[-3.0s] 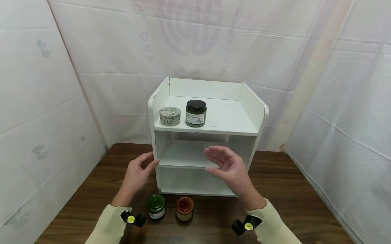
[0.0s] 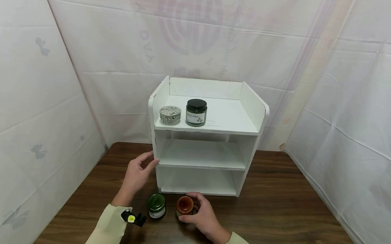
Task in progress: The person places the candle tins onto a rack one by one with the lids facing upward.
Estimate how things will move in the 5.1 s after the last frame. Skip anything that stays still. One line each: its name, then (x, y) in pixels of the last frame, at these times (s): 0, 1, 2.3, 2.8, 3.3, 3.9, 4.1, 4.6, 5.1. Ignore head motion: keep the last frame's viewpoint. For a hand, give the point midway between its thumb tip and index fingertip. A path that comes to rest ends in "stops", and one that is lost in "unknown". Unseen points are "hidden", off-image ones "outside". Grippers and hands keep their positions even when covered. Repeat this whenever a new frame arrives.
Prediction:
amber glass candle jar with black lid: (185, 208) (186, 208) (190, 200) (192, 197) (192, 196) stops
right hand: (178, 206) (177, 207) (183, 200) (185, 197) (186, 195) (187, 195) stops

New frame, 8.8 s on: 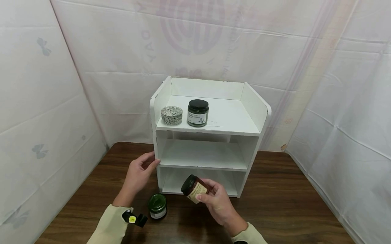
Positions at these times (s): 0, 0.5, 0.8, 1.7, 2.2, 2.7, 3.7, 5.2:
amber glass candle jar with black lid: (195, 189) (195, 188) (197, 189) (197, 188) (197, 187) (199, 187) (199, 187) (203, 184)

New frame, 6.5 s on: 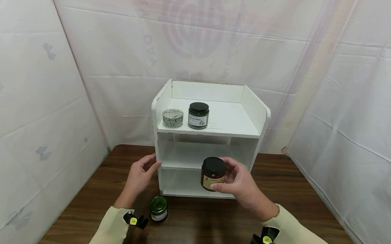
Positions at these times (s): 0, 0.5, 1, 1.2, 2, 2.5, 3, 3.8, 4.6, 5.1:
amber glass candle jar with black lid: (213, 174) (216, 168) (217, 163) (218, 160) (222, 149) (224, 144) (224, 138) (224, 130) (223, 120) (223, 116)
right hand: (207, 174) (210, 168) (211, 163) (212, 160) (216, 149) (218, 144) (217, 139) (218, 130) (217, 121) (217, 116)

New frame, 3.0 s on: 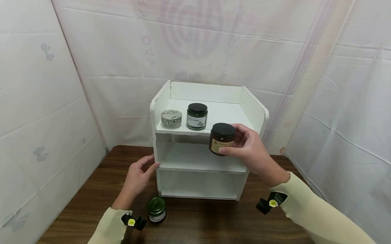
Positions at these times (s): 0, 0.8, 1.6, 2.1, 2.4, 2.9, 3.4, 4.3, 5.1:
amber glass candle jar with black lid: (222, 139) (223, 130) (222, 121) (221, 116) (221, 115) (219, 115) stops
right hand: (216, 140) (216, 130) (216, 122) (215, 117) (215, 115) (213, 115) (212, 117) (213, 119) (216, 116)

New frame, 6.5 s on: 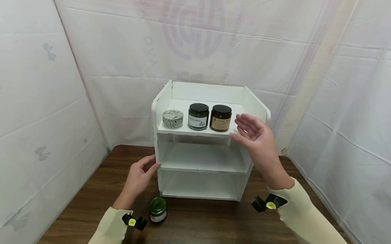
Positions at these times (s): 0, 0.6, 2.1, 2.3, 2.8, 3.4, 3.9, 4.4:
right hand: (231, 125) (214, 160) (174, 205) (171, 204) (163, 202) (160, 201) (154, 204) (152, 206)

